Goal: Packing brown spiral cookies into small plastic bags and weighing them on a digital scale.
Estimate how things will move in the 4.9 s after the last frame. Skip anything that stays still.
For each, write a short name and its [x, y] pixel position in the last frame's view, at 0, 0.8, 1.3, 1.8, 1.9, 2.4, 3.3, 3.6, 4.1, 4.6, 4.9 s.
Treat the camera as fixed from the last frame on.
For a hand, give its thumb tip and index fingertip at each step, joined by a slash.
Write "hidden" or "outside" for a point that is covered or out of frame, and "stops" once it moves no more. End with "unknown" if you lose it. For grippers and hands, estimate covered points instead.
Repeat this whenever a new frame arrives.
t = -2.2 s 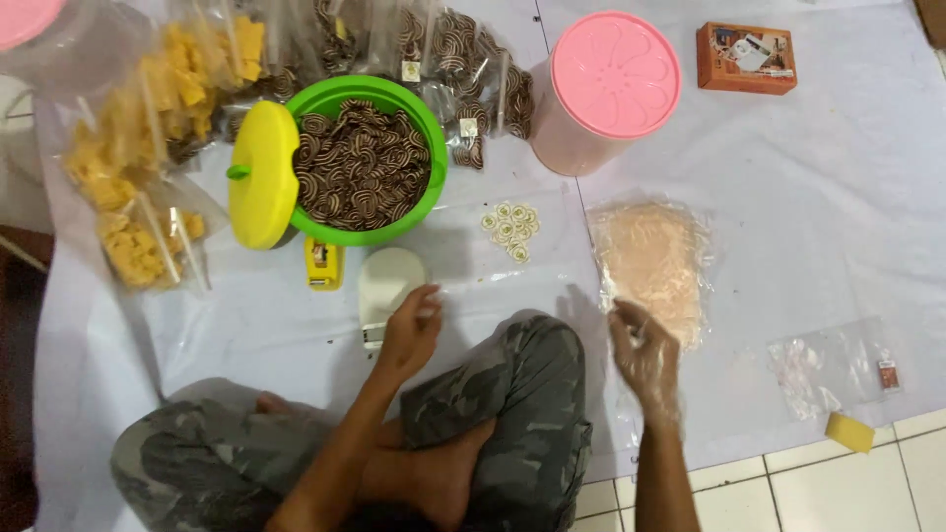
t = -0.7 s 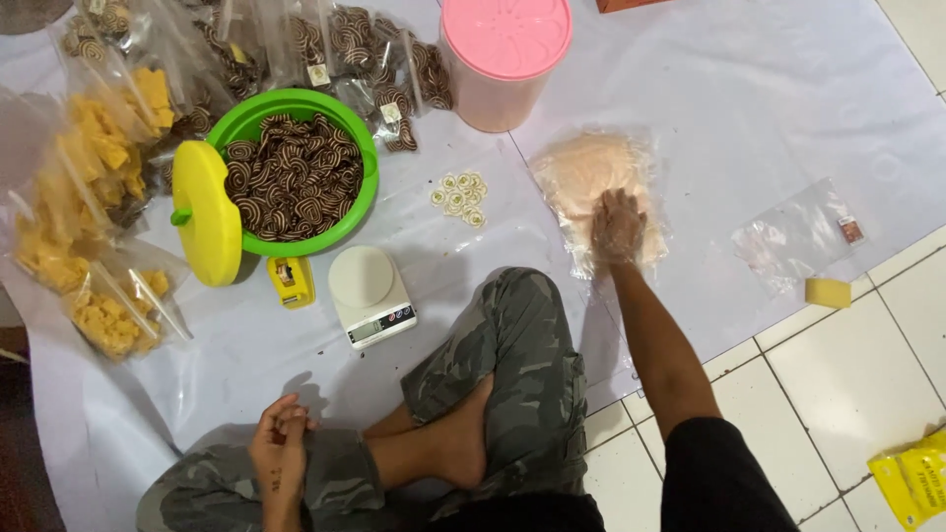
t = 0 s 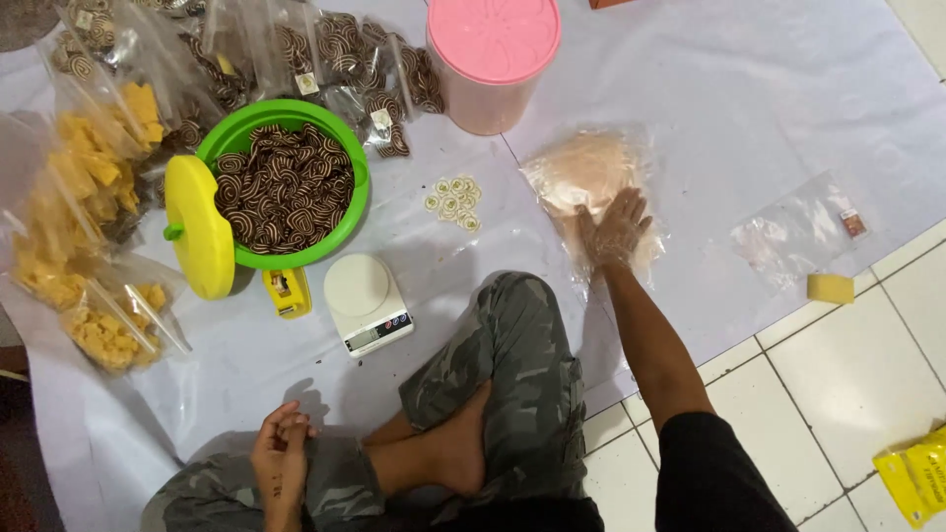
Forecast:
small clear plastic bag: [599, 199] [598, 196] [546, 212] [355, 299] [355, 322] [301, 355] [276, 507] [320, 501] [353, 487] [356, 486] [356, 495]
left hand: [300, 421]/[299, 406] [303, 424]/[300, 405] [401, 398]/[392, 364] [331, 366]/[340, 349] [309, 395]/[316, 372] [230, 429]/[245, 414] [231, 501]/[239, 497] [243, 496]/[235, 411] [304, 435]/[308, 430] [342, 454]/[330, 461] [349, 480]/[329, 480]
right hand: [580, 205]/[630, 189] [624, 198]/[645, 158] [567, 267]/[593, 164] [491, 377]/[446, 277] [478, 316]/[390, 299] [392, 369]/[391, 361] outside/[343, 483] [349, 475]/[362, 466] [385, 444]/[383, 445] [350, 437]/[351, 438] [373, 478]/[349, 471]

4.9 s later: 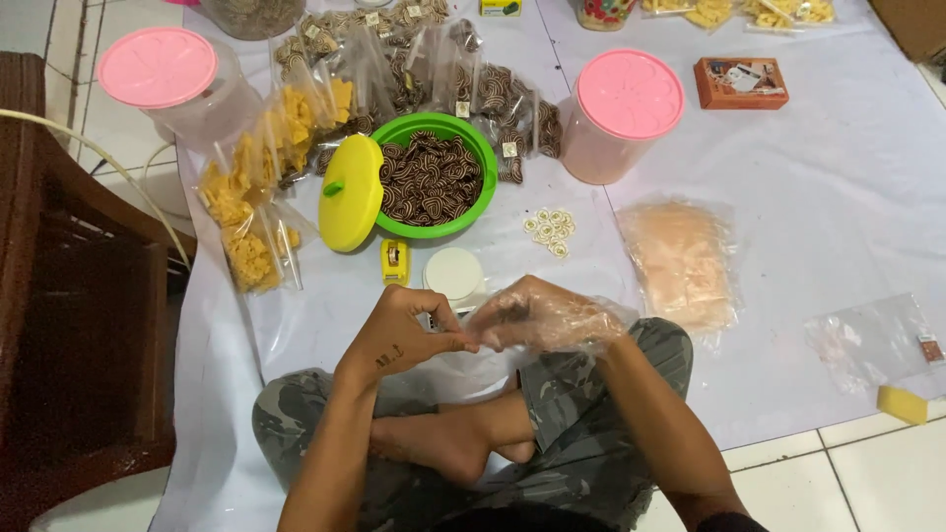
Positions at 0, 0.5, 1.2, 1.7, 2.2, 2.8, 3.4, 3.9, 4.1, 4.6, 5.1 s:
small clear plastic bag: [473, 355] [466, 326] [442, 310] [456, 311] [455, 275] [428, 259] [439, 256] [433, 283] [444, 294] [450, 302] [449, 292]
left hand: [470, 343]/[456, 339] [469, 310]/[450, 260] [439, 273]/[412, 248] [446, 281]/[448, 280] [444, 274]/[439, 232] [424, 276]/[423, 287] [430, 289]/[403, 232] [427, 278]/[427, 286] [425, 300]/[430, 255] [450, 295]/[443, 293] [428, 264]/[435, 264]
right hand: [491, 341]/[472, 336] [489, 305]/[494, 307] [447, 296]/[439, 290] [472, 296]/[476, 298] [506, 242]/[504, 247] [479, 258]/[470, 228] [468, 251]/[481, 256] [477, 271]/[462, 250] [484, 285]/[478, 284] [508, 258]/[481, 251] [477, 258]/[503, 271]

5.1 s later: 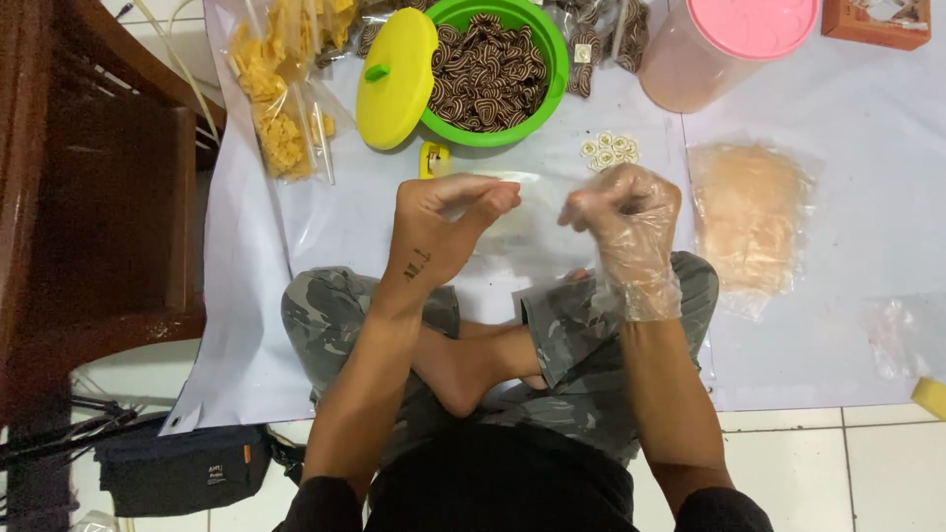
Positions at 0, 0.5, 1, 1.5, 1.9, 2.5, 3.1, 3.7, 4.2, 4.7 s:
small clear plastic bag: [525, 229] [523, 245] [504, 265] [503, 264] [493, 226] [508, 187] [460, 215] [413, 204] [417, 197] [452, 55]
brown spiral cookie: hidden hidden hidden hidden hidden hidden hidden hidden [501, 83] [517, 57]
left hand: [512, 193]/[517, 194] [514, 218]/[508, 215] [526, 257]/[510, 250] [523, 265]/[516, 215] [475, 179]/[481, 182] [515, 202]/[481, 154] [438, 227]/[436, 182] [400, 220]/[402, 178] [406, 212]/[404, 169] [446, 86]/[428, 11]
right hand: [564, 195]/[589, 215] [574, 209]/[568, 198] [518, 230]/[492, 211] [531, 232]/[517, 222] [530, 260]/[522, 253] [524, 211]/[535, 240] [480, 217]/[491, 261] [500, 123]/[515, 119] [497, 96]/[494, 66] [532, 65]/[526, 57]

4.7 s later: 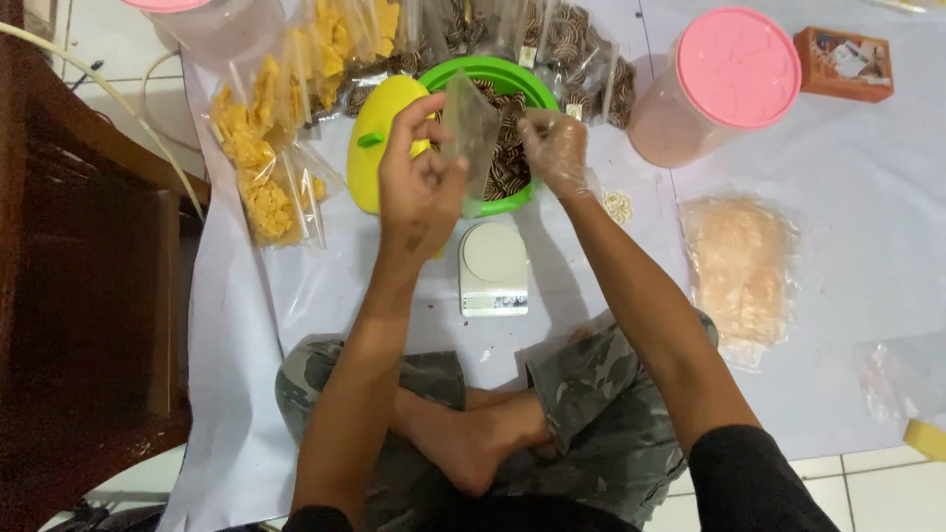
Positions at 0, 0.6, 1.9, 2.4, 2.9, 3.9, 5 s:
small clear plastic bag: [467, 143] [507, 118] [383, 144] [359, 154] [445, 129] [490, 146] [456, 184]
brown spiral cookie: [513, 118] [511, 112] [386, 136] [360, 154] [423, 129] hidden hidden
brown spiral cookie: hidden hidden hidden [443, 107] [499, 108] hidden hidden
left hand: [460, 172]/[443, 102] [498, 132]/[485, 76] [338, 124]/[315, 79] [316, 137]/[289, 97] [410, 103]/[395, 61] [463, 118]/[471, 99] [417, 207]/[440, 190]
right hand: [528, 127]/[522, 118] [523, 91]/[532, 105] [439, 141]/[422, 89] [445, 125]/[440, 103] [504, 109]/[508, 105] [482, 133]/[470, 120] [529, 132]/[473, 115]

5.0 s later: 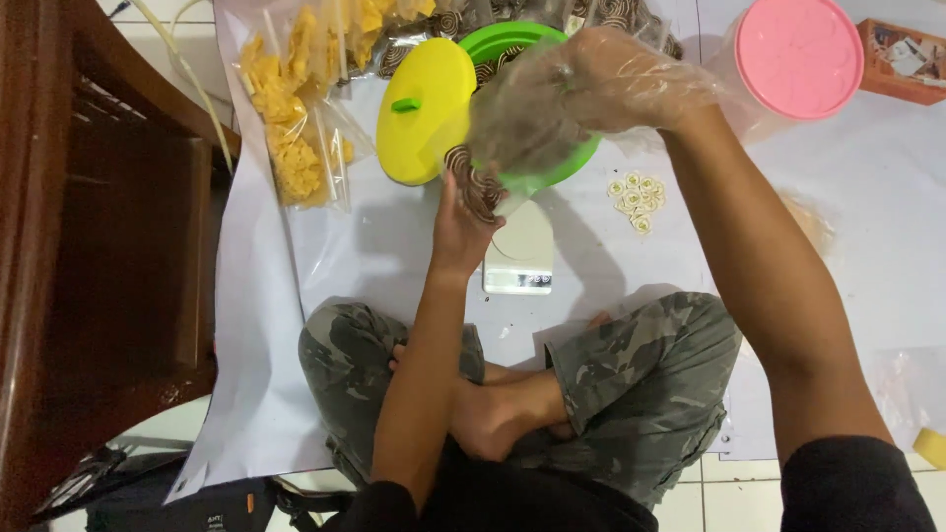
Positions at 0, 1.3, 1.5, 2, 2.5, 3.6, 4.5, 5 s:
small clear plastic bag: [495, 155] [459, 204] [457, 201] [471, 194] [457, 212] [465, 203] [548, 249] [536, 250]
brown spiral cookie: hidden hidden [563, 115] [522, 136] hidden hidden hidden hidden
left hand: [448, 177]/[473, 160] [420, 214]/[437, 203] [414, 215]/[434, 203] [427, 213]/[449, 198] [421, 219]/[445, 209] [429, 217]/[441, 206] [540, 280]/[545, 255] [494, 243]/[523, 230]
right hand: [586, 104]/[525, 81] [580, 117]/[585, 111] [577, 91]/[594, 111] [541, 120]/[548, 126] [545, 77]/[550, 91] [551, 108]/[544, 110] [581, 193]/[574, 189] [593, 198]/[573, 189]

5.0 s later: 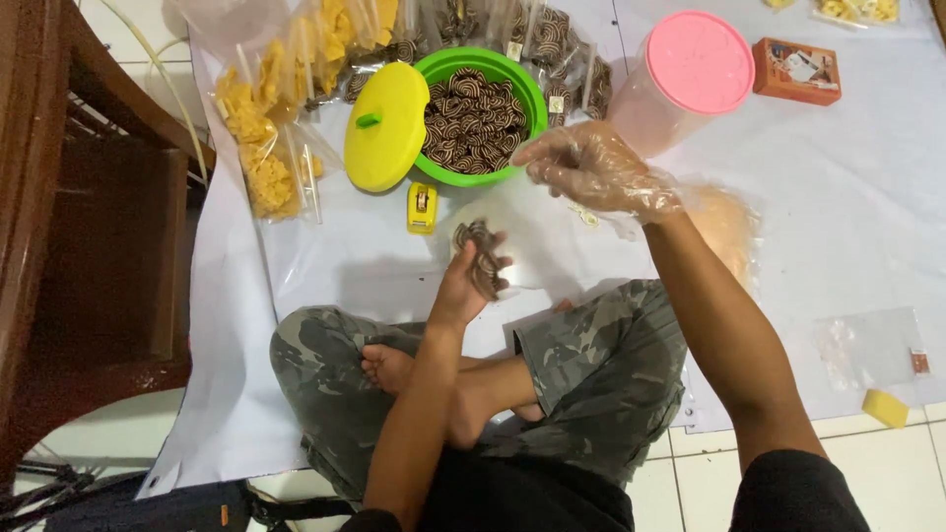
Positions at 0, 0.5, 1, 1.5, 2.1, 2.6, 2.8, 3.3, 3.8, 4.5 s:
small clear plastic bag: [503, 244] [452, 257] [453, 251] [456, 247] [496, 259] [516, 259] [501, 244] [499, 234] [500, 240] [488, 232]
brown spiral cookie: hidden hidden hidden [490, 158] [517, 240] hidden hidden hidden hidden hidden
left hand: [463, 238]/[489, 226] [409, 253]/[426, 245] [410, 247]/[426, 236] [406, 239]/[429, 227] [441, 253]/[469, 238] [490, 263]/[513, 264] [488, 254]/[491, 254] [467, 246]/[445, 236] [428, 263]/[422, 257] [424, 262]/[420, 257]
right hand: [536, 169]/[519, 164] [494, 98]/[474, 72] [476, 80]/[491, 93] [511, 150]/[508, 149] [534, 233]/[538, 221] [549, 221]/[525, 214] [547, 219]/[528, 210] [530, 221]/[530, 217] [561, 224]/[556, 226] [513, 228]/[505, 217]

